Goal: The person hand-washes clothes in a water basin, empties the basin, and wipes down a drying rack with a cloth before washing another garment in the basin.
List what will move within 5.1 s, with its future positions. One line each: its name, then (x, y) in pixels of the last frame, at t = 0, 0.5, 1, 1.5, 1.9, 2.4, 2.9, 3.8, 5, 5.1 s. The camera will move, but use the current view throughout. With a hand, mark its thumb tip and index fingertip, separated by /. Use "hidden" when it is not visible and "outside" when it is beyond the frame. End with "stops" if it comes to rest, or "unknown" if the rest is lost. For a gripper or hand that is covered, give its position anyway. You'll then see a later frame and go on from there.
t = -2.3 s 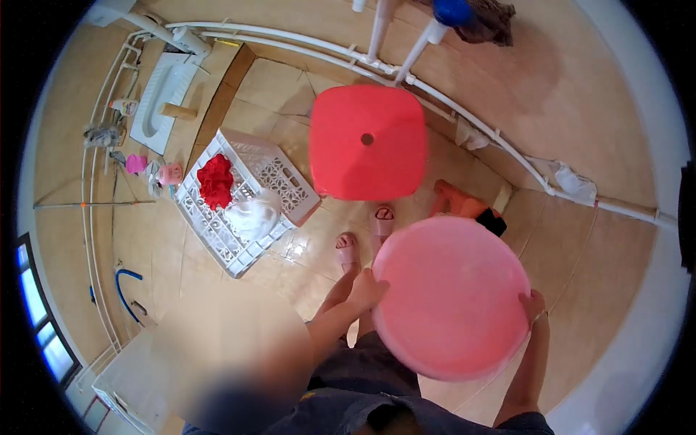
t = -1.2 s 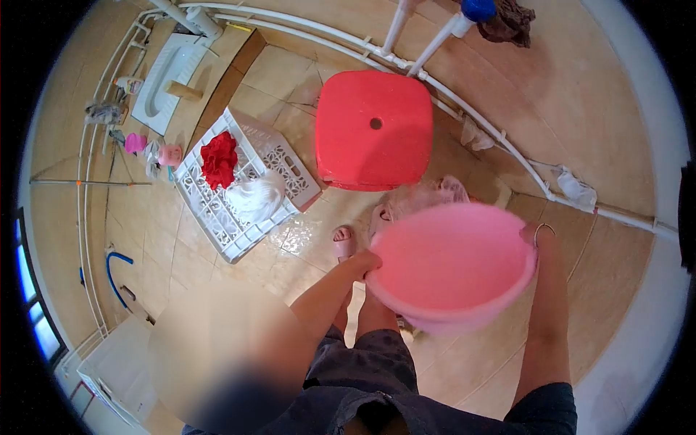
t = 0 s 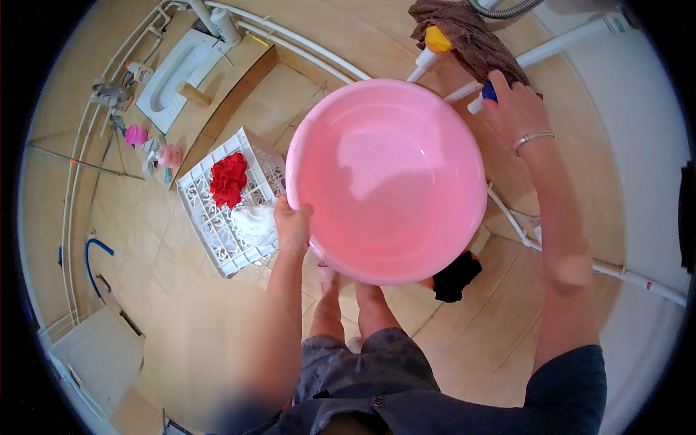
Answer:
pink plastic basin: (386, 182) (386, 174) (382, 172) (390, 173) (428, 206) (416, 185) (384, 162) (392, 172) (394, 174) (387, 169)
left hand: (309, 206)/(303, 193) (312, 202)/(308, 199) (312, 203)/(307, 202) (313, 198)/(310, 196) (330, 202)/(335, 201) (318, 197)/(325, 195) (311, 188)/(306, 187) (306, 182)/(308, 177) (302, 165)/(307, 161) (303, 167)/(303, 160)
right hand: (487, 99)/(499, 86) (433, 166)/(444, 150) (368, 193)/(355, 180) (423, 270)/(416, 256) (461, 263)/(460, 247) (464, 281)/(465, 261) (412, 159)/(424, 143) (470, 262)/(458, 244) (469, 264)/(464, 249) (451, 257)/(445, 245)

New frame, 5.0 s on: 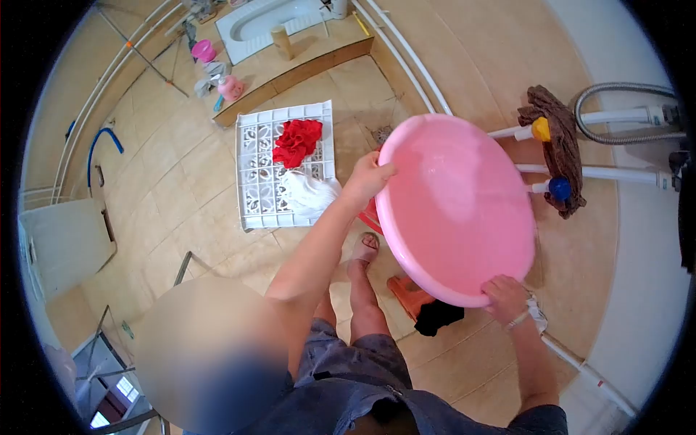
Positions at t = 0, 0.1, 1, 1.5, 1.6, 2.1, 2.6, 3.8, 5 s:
pink plastic basin: (456, 210) (449, 203) (444, 198) stops
white garment: (310, 192) (310, 192) (334, 259) (342, 296) (341, 308) (431, 268) (432, 218) (441, 225) (441, 225)
left hand: (397, 169)/(397, 166) (396, 171)/(393, 163) (319, 249)/(333, 245) (337, 275)/(355, 277) (339, 276)/(353, 279) (420, 254)/(416, 250) (321, 259)/(319, 257) (156, 214)/(156, 210) (205, 83)/(202, 80)
right hand: (483, 305)/(486, 292) (466, 294)/(468, 283) (364, 278)/(375, 240) (338, 314)/(345, 302) (335, 323)/(342, 313) (441, 248)/(451, 248) (424, 249)/(435, 238) (401, 247)/(415, 237) (248, 278)/(249, 284)

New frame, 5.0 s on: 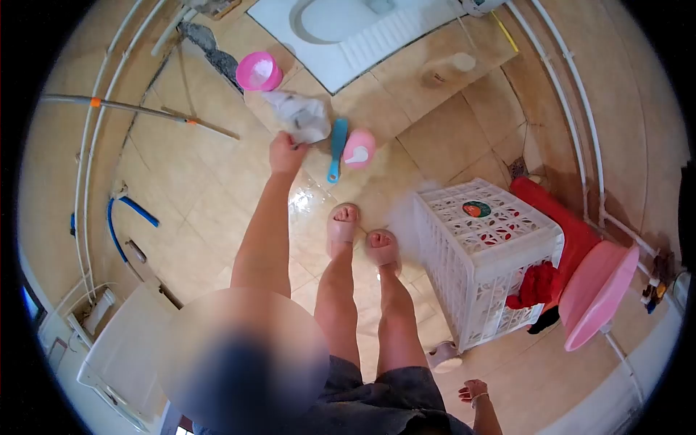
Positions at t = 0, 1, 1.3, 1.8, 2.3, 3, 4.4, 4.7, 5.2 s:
pink plastic basin: (597, 294) (597, 294) (597, 294) (597, 294) (597, 294) (558, 342) (551, 339) stops
grey cleaning cloth: (301, 115) (481, 407) (516, 407) (557, 341) (593, 318) (618, 286) (614, 275) (620, 285) (624, 279)
left hand: (305, 146)/(292, 140) (481, 430)/(470, 414) (533, 432)/(520, 405) (600, 365)/(594, 334) (626, 336)/(621, 310) (628, 292)/(628, 285) (629, 267)/(628, 267) (633, 279)/(632, 278) (636, 276)/(631, 275)
right hand: (467, 382)/(464, 383) (456, 392)/(451, 391) (490, 384)/(485, 384) (541, 315)/(538, 309) (552, 296)/(550, 290) (512, 347)/(509, 343) (582, 376)/(585, 372) (629, 312)/(630, 306) (621, 289)/(621, 281)

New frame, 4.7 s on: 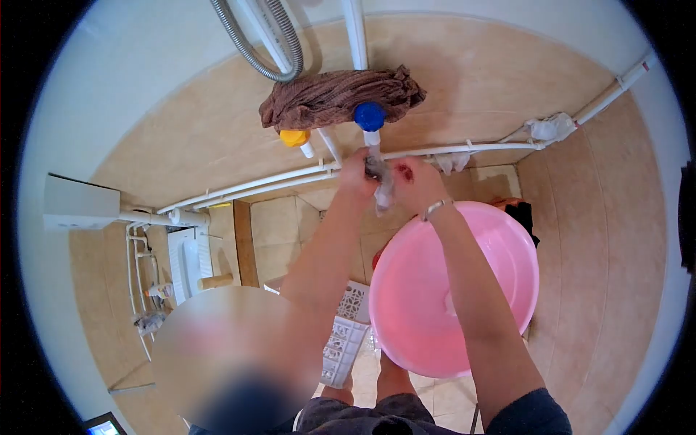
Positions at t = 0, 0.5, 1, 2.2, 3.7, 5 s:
pink plastic basin: (454, 289) (454, 289) (454, 289) (454, 289) (428, 247) (393, 220)
grey cleaning cloth: (380, 176) (366, 172) (370, 192) (324, 218) (318, 272) (335, 314)
blue tap knob: (369, 115) (369, 115) (369, 115) (378, 113) (370, 93) (381, 107)
left hand: (366, 150)/(372, 148) (349, 154)/(359, 157) (353, 177)/(369, 179) (330, 206)/(332, 208) (318, 271)/(323, 267) (332, 306)/(339, 303)
right hand: (394, 175)/(395, 164) (371, 184)/(377, 172) (366, 173)/(377, 171) (353, 126)/(379, 109) (442, 305)/(436, 304) (350, 120)/(383, 114)

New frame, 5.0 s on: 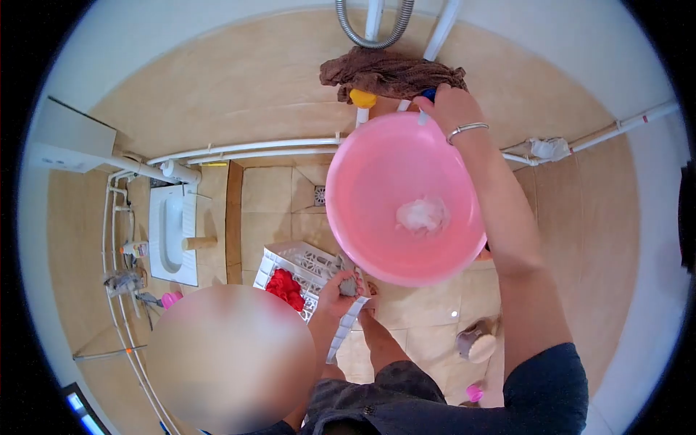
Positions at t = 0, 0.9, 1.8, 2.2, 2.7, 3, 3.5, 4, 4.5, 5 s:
grey cleaning cloth: (348, 282) (366, 327) (407, 382) (433, 377) (412, 352) (446, 398) outside (448, 418) outside outside
left hand: (347, 273)/(353, 271) (366, 326)/(373, 317) (409, 394)/(416, 371) (444, 376)/(445, 359) (428, 351)/(422, 356) (449, 393)/(449, 387) outside (458, 417)/(438, 423) outside outside
right hand: (418, 99)/(442, 102) (421, 108)/(435, 100) (419, 353)/(395, 334) (418, 385)/(415, 377) (406, 358)/(407, 350) (430, 407)/(425, 398) outside (417, 432)/(419, 428) outside outside

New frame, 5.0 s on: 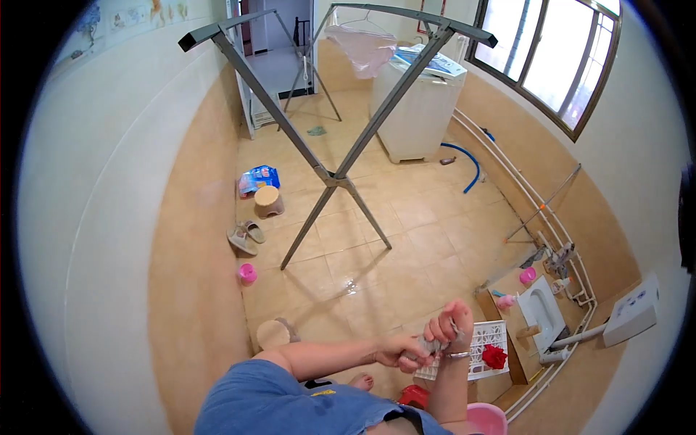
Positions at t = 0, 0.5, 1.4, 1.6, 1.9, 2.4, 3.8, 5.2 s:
grey cleaning cloth: (431, 344) (401, 320) (350, 292) (349, 273) (360, 266) (384, 238) (369, 126) (296, 143)
left hand: (426, 355)/(434, 355) (408, 339)/(404, 328) (346, 292)/(342, 298) (334, 271)/(335, 284) (331, 256)/(338, 249) (360, 226)/(358, 229) (372, 138)/(366, 134) (295, 143)/(297, 143)
right hand: (462, 304)/(451, 313) (411, 299)/(403, 305) (366, 284)/(368, 280) (370, 256)/(374, 254) (362, 239)/(364, 239) (423, 219)/(425, 221) (373, 115)/(381, 115) (298, 136)/(296, 136)

